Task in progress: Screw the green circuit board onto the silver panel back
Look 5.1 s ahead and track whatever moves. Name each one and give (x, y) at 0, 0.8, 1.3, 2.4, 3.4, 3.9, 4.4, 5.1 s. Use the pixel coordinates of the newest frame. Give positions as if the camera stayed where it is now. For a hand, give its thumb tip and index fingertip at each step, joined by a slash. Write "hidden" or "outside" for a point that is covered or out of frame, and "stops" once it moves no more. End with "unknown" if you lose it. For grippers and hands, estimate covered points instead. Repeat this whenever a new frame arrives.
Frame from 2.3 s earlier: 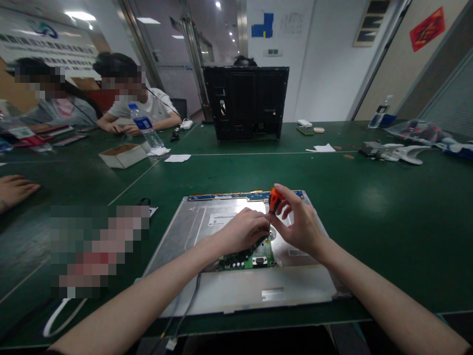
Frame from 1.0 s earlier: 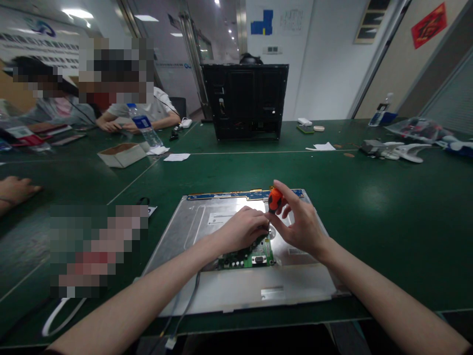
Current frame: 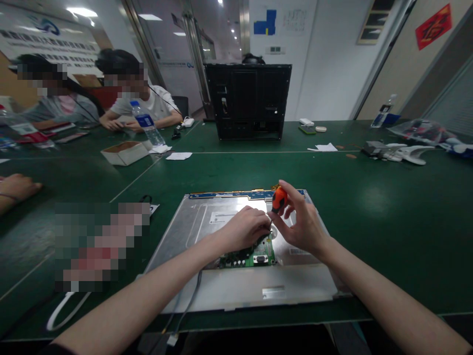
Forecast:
orange and black screwdriver: (278, 204) (277, 204) (278, 202) (277, 202) (283, 200) (283, 200) (286, 198) (306, 213)
left hand: (268, 230)/(267, 233) (269, 230)/(268, 233) (269, 230)/(269, 233) (268, 230)/(268, 233) (247, 200)/(247, 202) (234, 224)/(231, 222) (240, 217)/(239, 220) (262, 268)/(271, 271)
right hand: (274, 213)/(280, 182) (272, 214)/(280, 181) (276, 215)/(280, 179) (273, 213)/(282, 180) (277, 208)/(291, 178) (277, 208)/(288, 178) (278, 207)/(291, 177) (293, 225)/(319, 182)

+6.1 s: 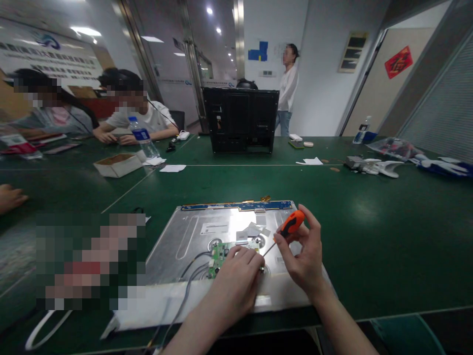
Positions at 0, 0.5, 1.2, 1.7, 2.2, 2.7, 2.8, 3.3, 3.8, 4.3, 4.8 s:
orange and black screwdriver: (287, 230) (285, 235) (280, 240) (278, 240) (279, 240) (278, 241) (278, 241) (276, 245) (272, 242) (268, 238) (268, 241)
left hand: (255, 272)/(262, 274) (256, 284)/(260, 284) (253, 285)/(262, 276) stops
right hand: (277, 238)/(298, 208) (276, 244)/(297, 213) (271, 251)/(291, 219) (270, 251)/(289, 220) (272, 250)/(290, 218) (271, 251)/(289, 221) (270, 252)/(287, 221) (268, 257)/(284, 227) (264, 254)/(279, 222) (268, 252)/(273, 219) (263, 254)/(273, 221)

